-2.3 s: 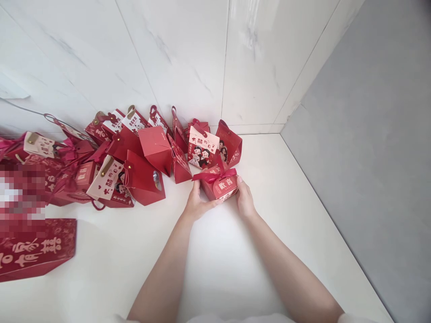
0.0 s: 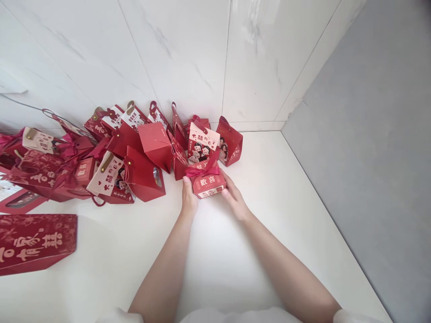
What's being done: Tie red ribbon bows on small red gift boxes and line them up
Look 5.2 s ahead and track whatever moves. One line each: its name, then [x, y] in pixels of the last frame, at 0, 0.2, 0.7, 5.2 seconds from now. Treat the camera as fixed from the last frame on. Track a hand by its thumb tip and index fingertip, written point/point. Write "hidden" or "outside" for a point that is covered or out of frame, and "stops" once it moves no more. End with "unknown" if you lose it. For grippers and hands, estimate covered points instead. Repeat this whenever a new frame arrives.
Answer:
red gift box with gold characters and ribbon bow: [207, 180] [208, 181] [215, 209] hidden
left hand: [184, 176]/[196, 165] [175, 182]/[197, 168] [177, 175]/[189, 175] [100, 216]/[108, 183]
right hand: [222, 187]/[219, 168] [221, 188]/[218, 171] [238, 175]/[230, 175] unknown

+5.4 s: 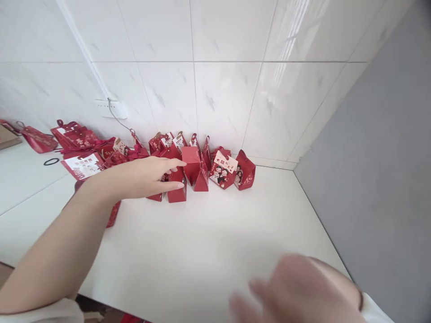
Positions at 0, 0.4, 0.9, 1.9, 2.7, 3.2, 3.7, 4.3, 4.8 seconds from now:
plain red gift box with ribbon bow and cord handles: [221, 153] [221, 153] [217, 152] [226, 201] [222, 226] [219, 230] [215, 225] [215, 229] [217, 222]
left hand: [182, 184]/[183, 167] [234, 228]/[240, 217] [228, 225]/[235, 215] unknown
right hand: [225, 221]/[221, 219] [230, 142]/[225, 141] [222, 157]/[223, 154] [228, 213]/[229, 182] [238, 212]/[232, 207] [242, 208]/[233, 206] [228, 214]/[228, 212] [231, 215]/[226, 214] [237, 214]/[231, 215]

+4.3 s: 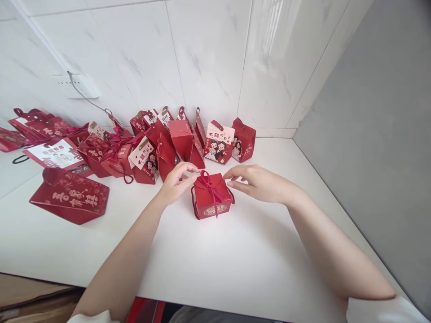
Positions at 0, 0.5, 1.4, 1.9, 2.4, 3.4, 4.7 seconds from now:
left hand: [197, 176]/[198, 173] [201, 183]/[198, 183] [207, 185]/[210, 184] [210, 185]/[209, 186] [216, 188]/[209, 183] [211, 198]/[212, 171] [214, 227]/[211, 235]
right hand: [230, 183]/[224, 185] [237, 183]/[230, 186] [229, 180]/[221, 185] [228, 199]/[225, 212] [217, 214]/[218, 218] [217, 196]/[218, 195] [219, 189]/[220, 192]

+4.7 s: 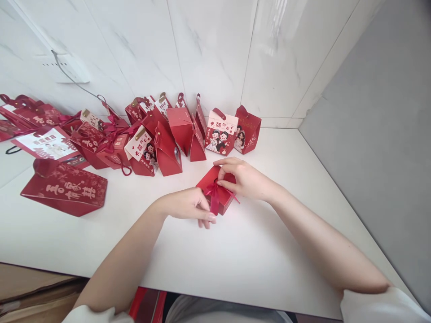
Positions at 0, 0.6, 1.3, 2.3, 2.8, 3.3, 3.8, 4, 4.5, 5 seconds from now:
plain red gift box with ribbon bow and cord handles: [217, 190] [211, 192] [215, 186] [215, 190] [215, 191] [216, 191] [215, 194] [218, 207] stops
left hand: [215, 221]/[211, 228] [208, 181]/[204, 184] [212, 183]/[202, 183] [218, 185]/[213, 164] [217, 185]/[216, 166] [215, 184]/[217, 166] [218, 201]/[217, 165] [212, 216]/[218, 166] [219, 210]/[221, 169] [219, 209]/[223, 172]
right hand: [220, 182]/[222, 185] [210, 198]/[218, 179] [202, 223]/[203, 211] [229, 216]/[231, 219] [240, 195]/[235, 207] [227, 216]/[225, 230] [225, 223]/[217, 218] [236, 181]/[226, 177] [232, 201]/[228, 209] [226, 213]/[235, 216]

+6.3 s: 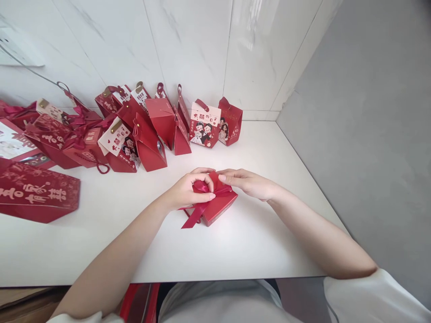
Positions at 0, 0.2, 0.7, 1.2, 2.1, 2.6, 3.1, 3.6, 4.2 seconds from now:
plain red gift box with ribbon bow and cord handles: [212, 197] [212, 196] [204, 184] [204, 185] [208, 190] [205, 194] stops
left hand: [216, 197]/[212, 193] [215, 190]/[211, 188] [199, 170]/[197, 170] [194, 163]/[192, 180] [211, 187]/[208, 186] [198, 166]/[198, 175] [200, 183]/[196, 190] [198, 173]/[197, 190] [209, 191]/[203, 185]
right hand: [218, 177]/[216, 193] [218, 168]/[216, 185] [214, 152]/[217, 174] unknown

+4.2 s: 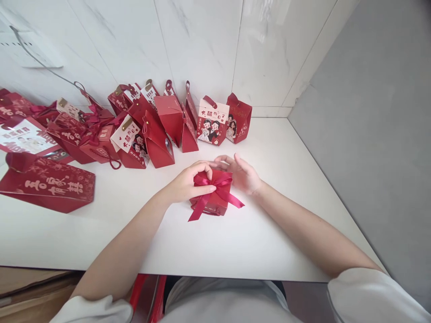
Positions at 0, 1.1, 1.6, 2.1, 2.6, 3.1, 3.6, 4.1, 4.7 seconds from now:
plain red gift box with ribbon bow and cord handles: [211, 192] [212, 192] [210, 192] [210, 191] [209, 191] [209, 188] [209, 188] [213, 186] [220, 177]
left hand: [216, 188]/[210, 182] [208, 188]/[210, 186] [209, 181]/[207, 179] [203, 177]/[197, 184] [201, 170]/[207, 179] [202, 165]/[208, 173] [204, 167]/[199, 180] [212, 188]/[210, 178] [208, 197]/[211, 162]
right hand: [234, 151]/[221, 164] [225, 199]/[228, 212] [231, 189]/[246, 201] [216, 169]/[213, 177] [220, 175]/[231, 187] [221, 175]/[230, 185] [220, 171]/[220, 185] [221, 159]/[226, 177] [236, 160]/[229, 153]

